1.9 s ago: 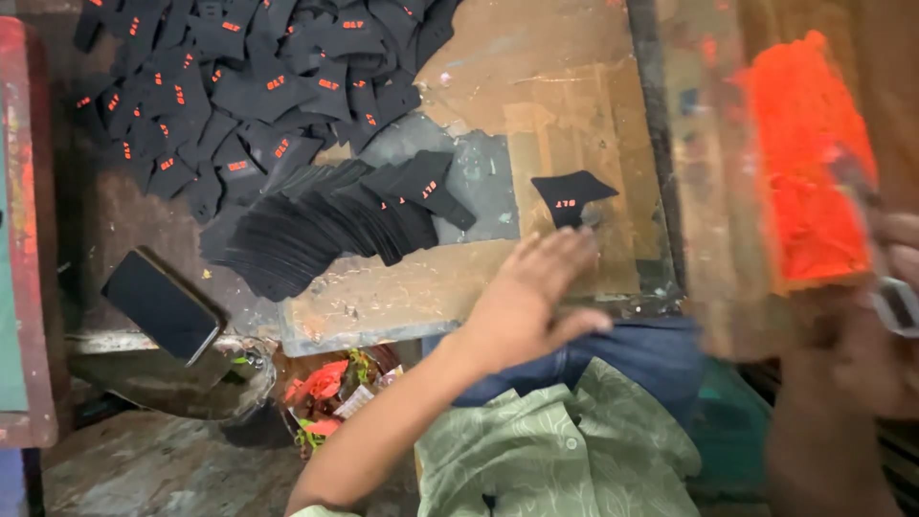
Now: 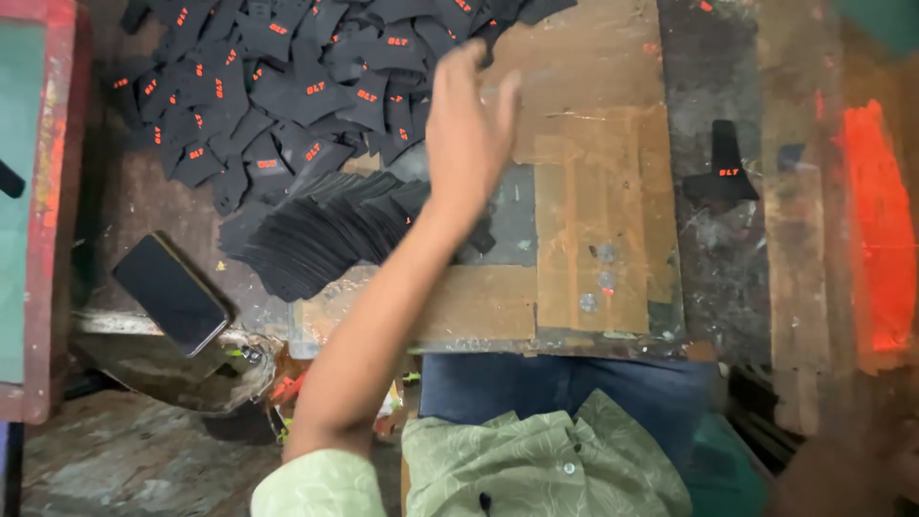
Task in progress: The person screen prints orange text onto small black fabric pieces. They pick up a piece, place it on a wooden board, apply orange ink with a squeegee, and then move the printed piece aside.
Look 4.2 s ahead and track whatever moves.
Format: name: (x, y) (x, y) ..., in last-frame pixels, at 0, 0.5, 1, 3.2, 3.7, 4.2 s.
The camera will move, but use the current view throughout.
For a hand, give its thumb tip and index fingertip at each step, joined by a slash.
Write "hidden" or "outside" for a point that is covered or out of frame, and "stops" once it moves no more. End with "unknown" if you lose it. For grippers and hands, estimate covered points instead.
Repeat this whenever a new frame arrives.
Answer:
black fabric piece with orange text: hidden (505, 200) (613, 222) hidden hidden hidden
black fabric piece with orange text: hidden (444, 209) (444, 209) (444, 209) (544, 214) (608, 230)
left hand: (512, 87)/(480, 53) (589, 292)/(547, 229) (631, 334)/(614, 256) (419, 211)/(371, 163) (578, 309)/(544, 243) (626, 343)/(612, 267)

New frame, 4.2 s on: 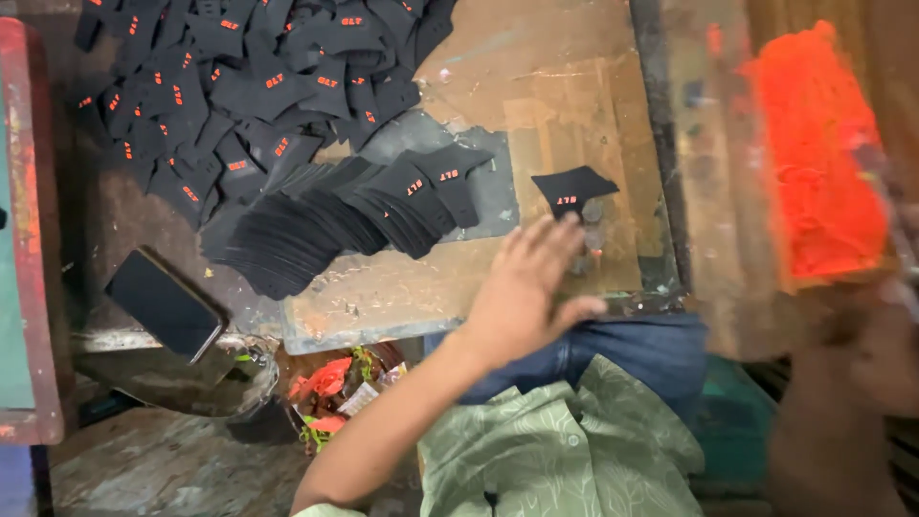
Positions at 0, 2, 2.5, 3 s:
black fabric piece with orange text: (451, 175) (451, 175) (548, 174) (569, 189)
left hand: (599, 310)/(580, 232) (438, 19)/outside (581, 277)/(542, 213) (592, 310)/(575, 235)

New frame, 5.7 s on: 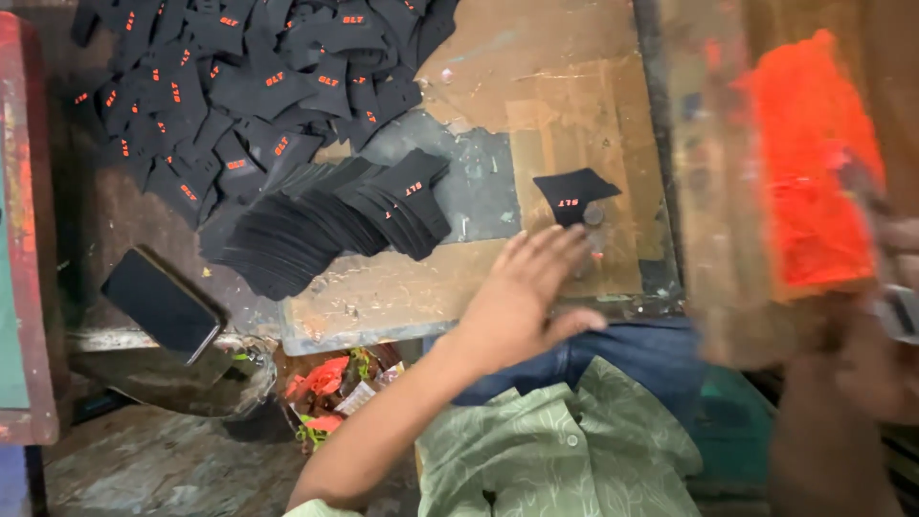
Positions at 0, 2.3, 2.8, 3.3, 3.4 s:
wooden screen printing frame with orange ink: (807, 172) hidden hidden hidden (757, 150)
small white squeegee: (879, 251) hidden hidden hidden (777, 226)
black fabric piece with orange text: (574, 194) (449, 69) hidden hidden hidden
black fabric piece with orange text: (414, 187) (414, 187) (476, 194) (570, 183) (570, 183)
left hand: (600, 327)/(582, 241) (404, 68)/(394, 66) (548, 285)/(494, 223) (605, 321)/(587, 234) (582, 285)/(561, 201)

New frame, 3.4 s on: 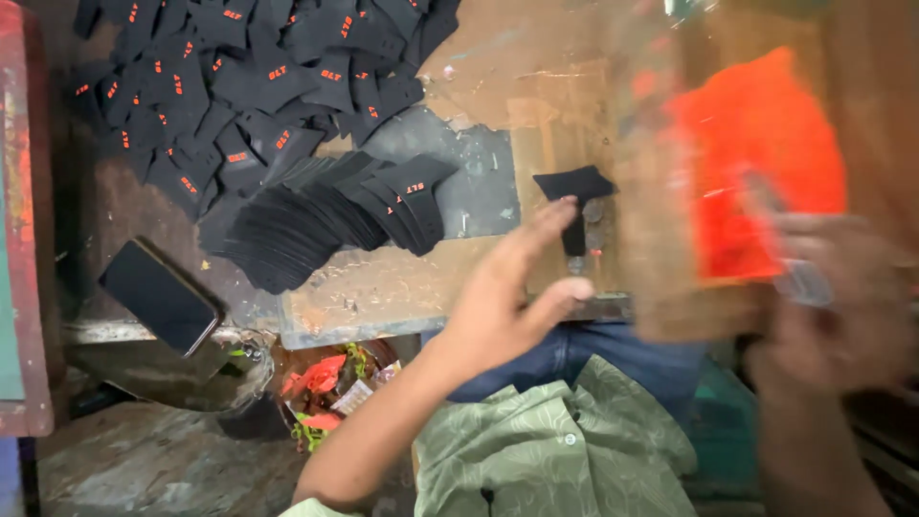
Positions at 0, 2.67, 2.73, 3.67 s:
black fabric piece with orange text: (416, 187) (503, 168) (504, 164) (578, 186)
left hand: (586, 298)/(567, 212) (558, 260)/(513, 198) (573, 261)/(526, 199) (586, 276)/(576, 218)

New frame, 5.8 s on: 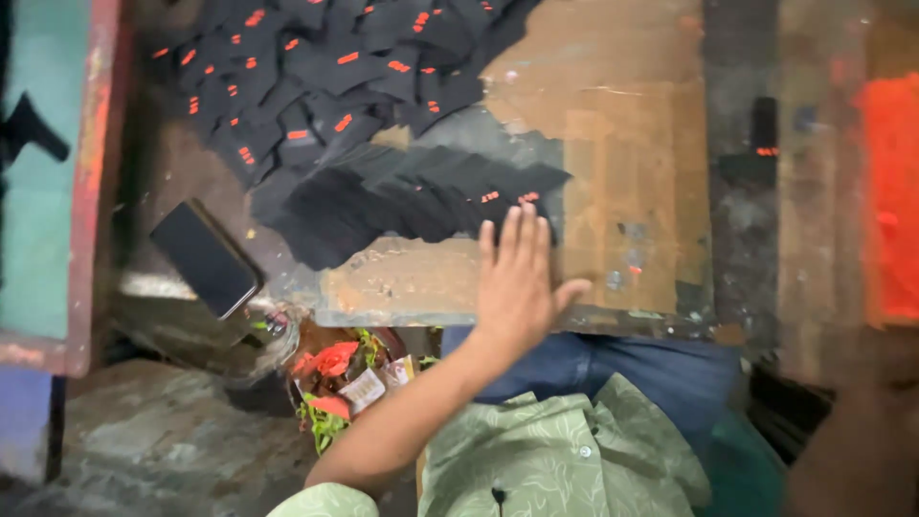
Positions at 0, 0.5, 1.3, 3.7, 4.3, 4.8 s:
wooden screen printing frame with orange ink: hidden (900, 204) (779, 164) (892, 210) (784, 167) (763, 165)
small white squeegee: hidden hidden (634, 249) outside (640, 282) (619, 270)
black fabric piece with orange text: (528, 190) (636, 207) hidden hidden hidden hidden
left hand: (586, 283)/(538, 217) (659, 343)/(645, 259) (594, 277)/(571, 226) (643, 362)/(645, 271) (591, 265)/(561, 228) (582, 273)/(559, 231)

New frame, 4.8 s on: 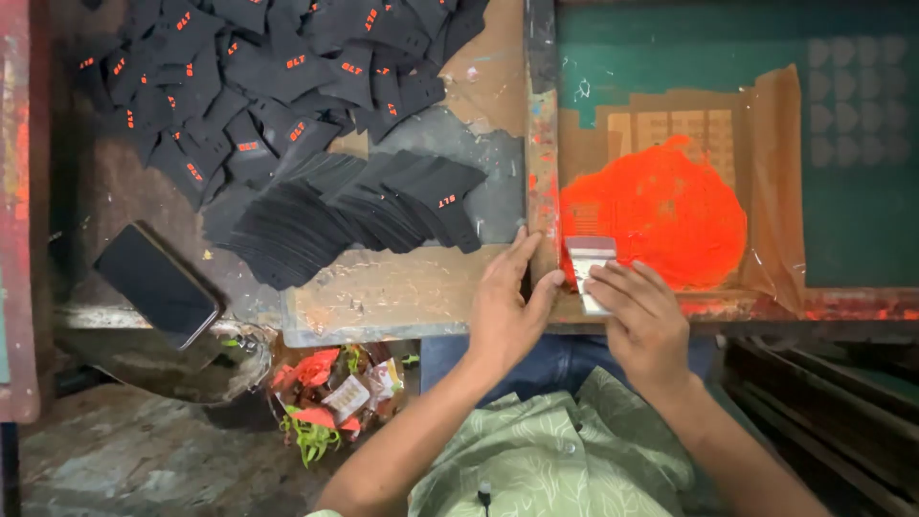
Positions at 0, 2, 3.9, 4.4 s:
wooden screen printing frame with orange ink: (732, 161) (853, 208) hidden hidden
small white squeegee: (593, 271) outside hidden hidden
black fabric piece with orange text: (448, 198) (448, 198) (581, 190) hidden
black fabric piece with orange text: hidden (450, 202) (450, 202) (500, 204)
left hand: (556, 277)/(531, 235) (626, 353)/(612, 266) (542, 161)/(537, 148) (568, 307)/(521, 239)
right hand: (612, 308)/(591, 282) (891, 304)/(900, 284) unknown

